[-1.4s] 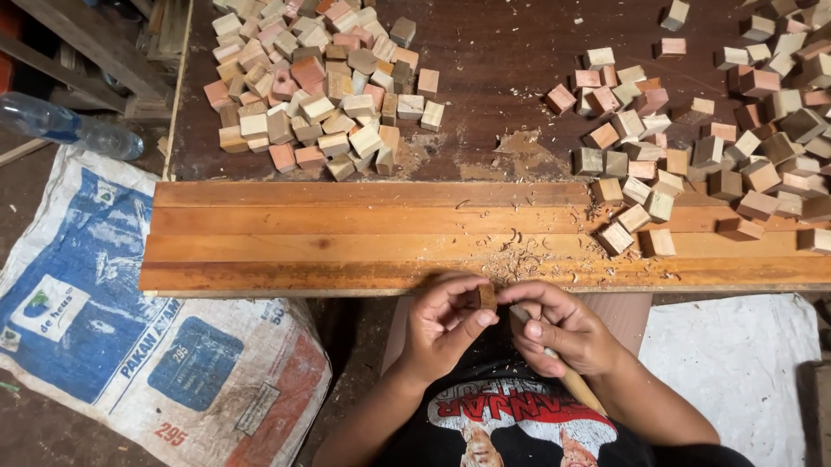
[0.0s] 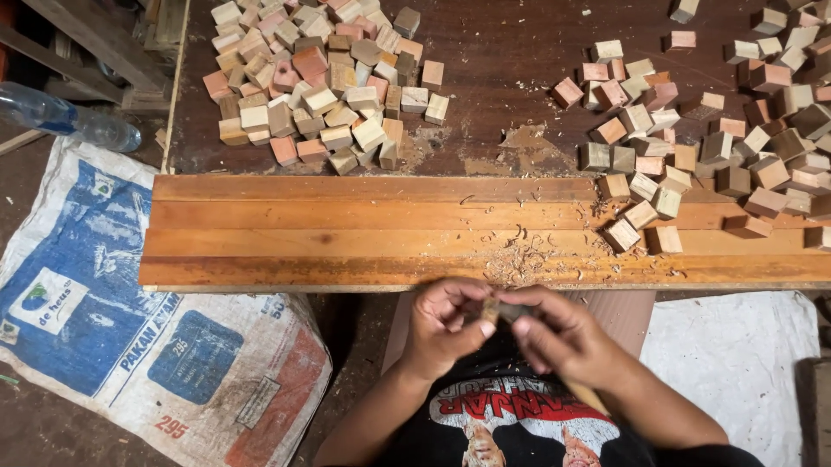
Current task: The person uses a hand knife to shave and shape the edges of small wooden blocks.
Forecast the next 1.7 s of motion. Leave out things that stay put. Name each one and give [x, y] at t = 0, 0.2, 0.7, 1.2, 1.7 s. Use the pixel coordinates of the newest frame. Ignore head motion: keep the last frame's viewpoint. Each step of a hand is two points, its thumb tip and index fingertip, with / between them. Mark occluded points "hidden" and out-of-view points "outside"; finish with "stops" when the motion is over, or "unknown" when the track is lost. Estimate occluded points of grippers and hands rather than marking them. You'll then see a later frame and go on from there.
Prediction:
wooden-handled carving knife: [561, 367] [559, 369] [568, 350] [555, 360] [553, 359]
left hand: [489, 329]/[483, 296] [488, 326]/[480, 291] [503, 318]/[497, 290] stops
right hand: [520, 329]/[502, 301] [520, 334]/[502, 287] [536, 300]/[514, 277] [524, 323]/[503, 289] [524, 320]/[500, 291]

